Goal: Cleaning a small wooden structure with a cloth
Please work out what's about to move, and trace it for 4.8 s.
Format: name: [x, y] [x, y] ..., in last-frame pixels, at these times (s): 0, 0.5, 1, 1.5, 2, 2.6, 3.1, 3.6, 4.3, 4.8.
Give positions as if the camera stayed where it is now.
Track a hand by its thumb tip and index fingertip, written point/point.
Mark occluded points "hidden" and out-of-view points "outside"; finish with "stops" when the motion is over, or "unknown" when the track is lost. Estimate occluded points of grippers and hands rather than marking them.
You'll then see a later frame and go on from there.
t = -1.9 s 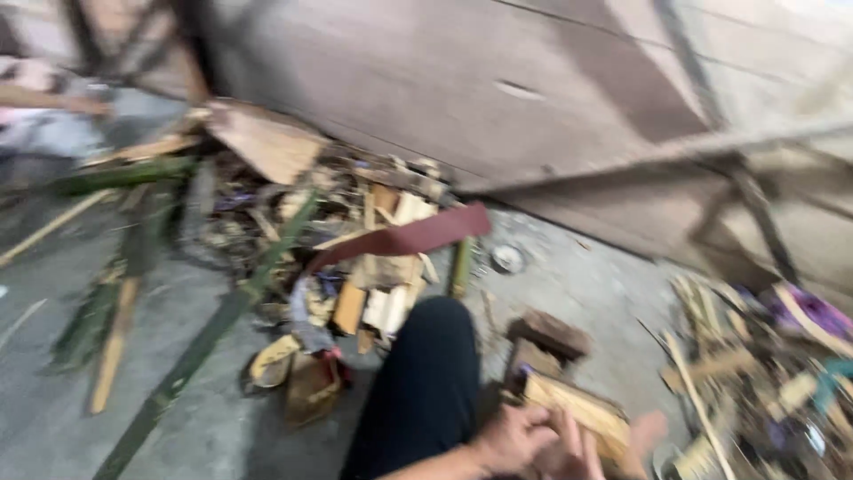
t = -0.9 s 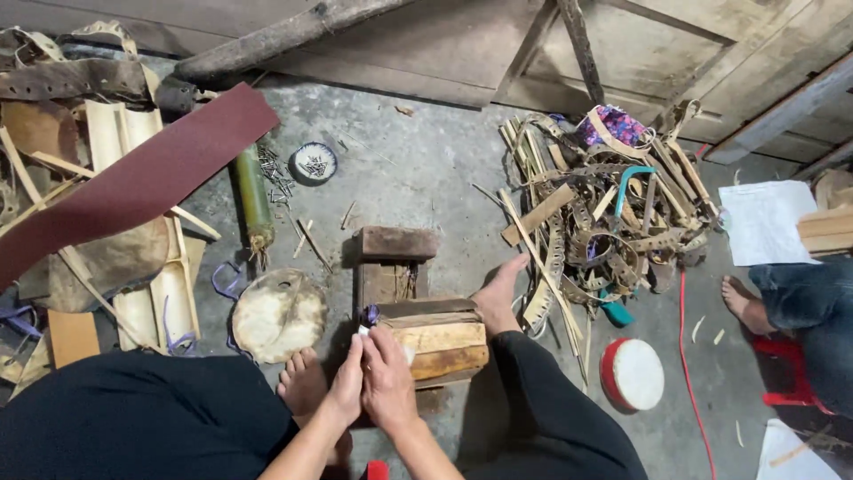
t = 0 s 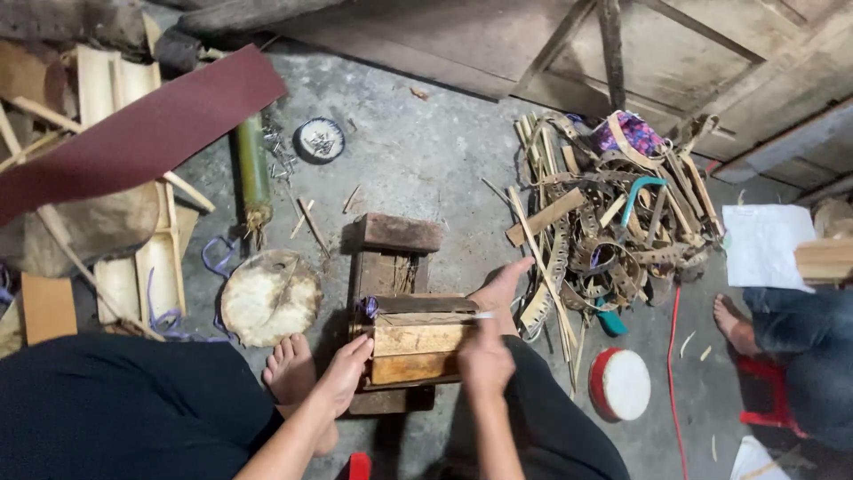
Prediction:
small maroon sandpaper piece with white cloth backing: [484, 319] [452, 328] [377, 359] [399, 357] [447, 335] [480, 321] [425, 351] [393, 367] [419, 355] [386, 368]
right hand: [485, 336]/[488, 321] [441, 349]/[442, 338] [375, 378]/[371, 370] [395, 374]/[395, 366] [432, 361]/[431, 343] [461, 345]/[464, 331] [418, 368]/[417, 362] [386, 392]/[383, 377] [421, 371]/[417, 364] [375, 381]/[373, 374]

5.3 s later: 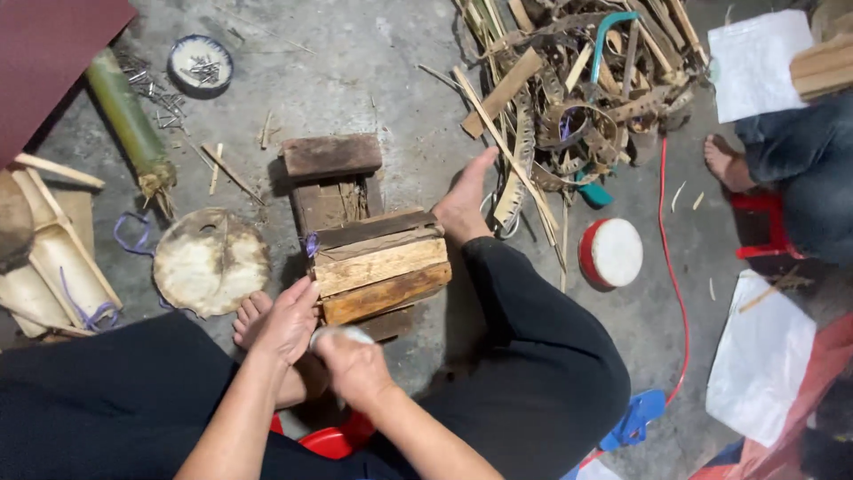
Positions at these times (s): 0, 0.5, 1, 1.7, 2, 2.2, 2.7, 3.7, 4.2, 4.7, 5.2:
small maroon sandpaper piece with white cloth backing: [340, 336] [461, 292] [465, 265] [434, 270] [390, 284] [342, 304] [344, 308] [317, 336] [454, 279] [435, 252] [449, 263]
left hand: [295, 291]/[271, 301] [349, 305]/[323, 267] [373, 330]/[380, 298] [320, 286]/[327, 290] [330, 290]/[343, 289] [323, 296]/[335, 294] [326, 292]/[340, 287] [312, 301]/[302, 297] [337, 292]/[329, 266] [317, 282]/[329, 279] [327, 289]/[340, 280]
right hand: [341, 352]/[333, 342] [463, 281]/[465, 269] [460, 279]/[462, 269] [416, 291]/[415, 284] [374, 312]/[367, 307] [344, 326]/[337, 318] [347, 329]/[340, 315] [326, 352]/[317, 344] [461, 262]/[461, 250] [426, 276]/[426, 267] [434, 278]/[438, 270]

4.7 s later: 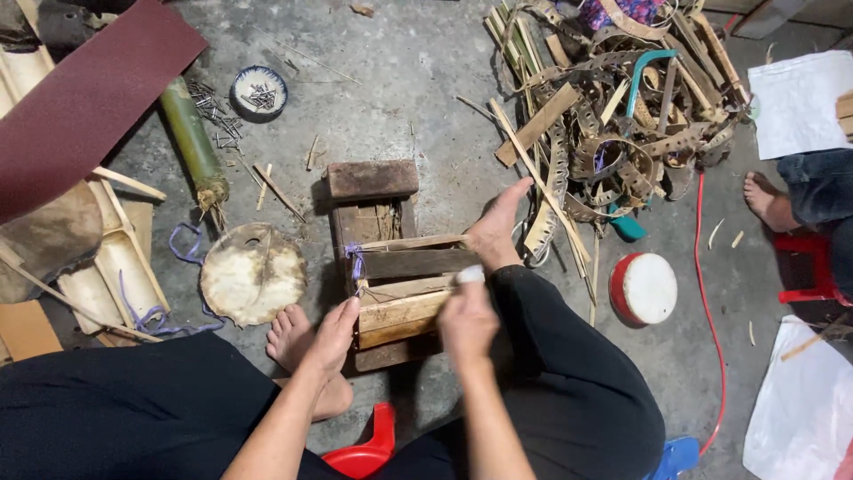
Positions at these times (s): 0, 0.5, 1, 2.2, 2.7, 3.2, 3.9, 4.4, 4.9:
small maroon sandpaper piece with white cloth backing: [469, 276] [482, 288] [457, 293] [462, 258] [459, 260] [417, 290] [480, 262] [516, 319] [482, 257]
left hand: [354, 295]/[364, 294] [362, 303]/[374, 295] [363, 305]/[375, 298] [367, 299]/[376, 287] [374, 309]/[383, 297] [386, 310]/[392, 290] [372, 303]/[377, 291] [378, 290]/[377, 283] [362, 293]/[375, 285]
right hand: [459, 299]/[458, 290] [467, 302]/[470, 294] [448, 307]/[448, 294] [460, 285]/[453, 269] [450, 302]/[448, 281] [424, 302]/[412, 305] [481, 281]/[470, 276] [525, 307]/[524, 291] [478, 271]/[477, 258]

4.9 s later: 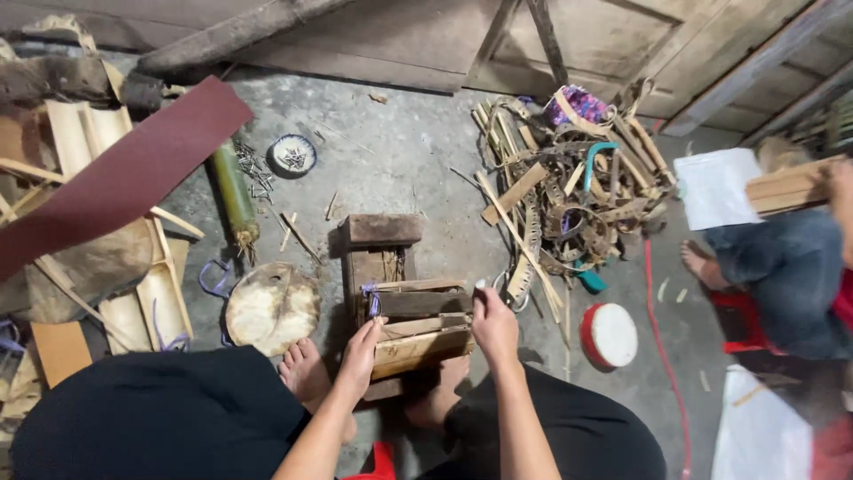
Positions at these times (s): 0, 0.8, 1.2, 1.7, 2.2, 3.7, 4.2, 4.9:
wooden slat cylinder tied with purple string: [421, 325] [417, 320] [418, 313] [403, 311] [404, 313] [408, 308] [413, 305] [407, 313]
small maroon sandpaper piece with white cloth backing: [478, 289] [481, 310] [476, 317] [464, 301] [465, 301] [424, 301] [402, 312] [491, 295]
left hand: [376, 321]/[386, 315] [371, 311]/[358, 293] [363, 314]/[360, 302] [352, 311]/[362, 312] [354, 315]/[366, 312] [359, 319]/[367, 307] [358, 317]/[363, 312] [348, 322]/[355, 311]
right hand: [475, 300]/[474, 290] [491, 296]/[486, 294] [486, 302]/[480, 295] [443, 314]/[440, 308] [452, 315]/[455, 320] [401, 328]/[412, 331] [409, 330]/[413, 344] [475, 310]/[476, 310]

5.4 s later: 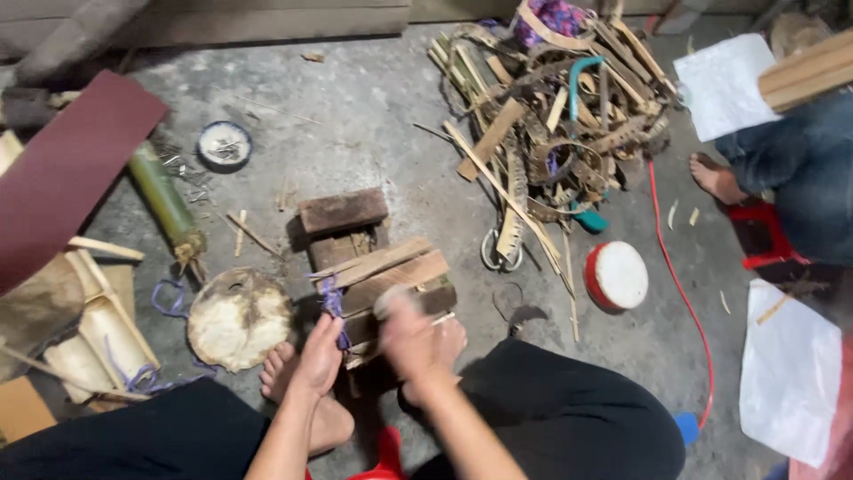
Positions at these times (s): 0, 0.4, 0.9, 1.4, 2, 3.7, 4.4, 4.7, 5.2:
small maroon sandpaper piece with white cloth backing: [392, 301] [350, 294] [408, 275] [449, 260] [392, 273] [389, 329] [364, 324] [349, 320] [371, 325]
left hand: [338, 317]/[338, 298] [345, 321]/[347, 306] [337, 316]/[349, 310] [330, 308]/[339, 300] [333, 313]/[336, 334] [334, 301]/[362, 285] [360, 334]/[350, 295] [327, 320]/[357, 306] [357, 323]/[335, 354]
right hand: [393, 318]/[390, 309] [349, 312]/[344, 302] [410, 299]/[396, 281] [445, 272]/[442, 258] [396, 292]/[384, 280] [409, 330]/[411, 319] [359, 340]/[373, 313] [349, 358]/[358, 319] [384, 326]/[363, 314]

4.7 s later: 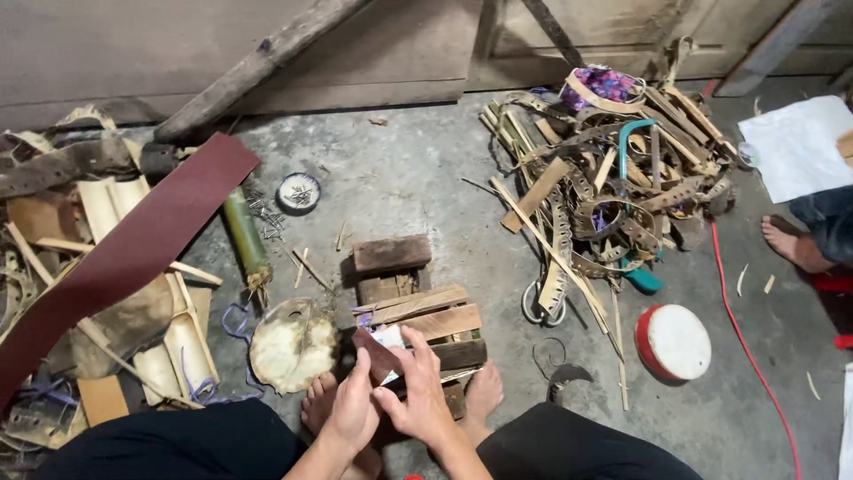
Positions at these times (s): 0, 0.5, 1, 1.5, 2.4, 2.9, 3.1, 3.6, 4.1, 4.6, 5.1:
small maroon sandpaper piece with white cloth backing: [381, 353] [401, 361] [430, 311] [402, 329] [482, 304] [496, 300] [489, 310] [492, 300] [446, 302] [420, 318] [409, 333]
left hand: [362, 351]/[391, 342] [389, 358]/[367, 385] [369, 333]/[388, 336] [375, 333]/[391, 334] [377, 332]/[391, 341] [377, 334]/[386, 344] [369, 331]/[381, 329] [371, 327]/[387, 333] [379, 337]/[387, 341] [383, 333]/[392, 340] [378, 339]/[391, 341]
right hand: [377, 388]/[389, 353] [412, 362]/[395, 350] [422, 333]/[430, 313] [430, 342]/[420, 326] [455, 322]/[459, 320] [493, 309]/[495, 319] [498, 308]/[495, 314] [501, 304]/[500, 308] [440, 303]/[449, 309] [434, 336]/[421, 322] [419, 352]/[400, 324]

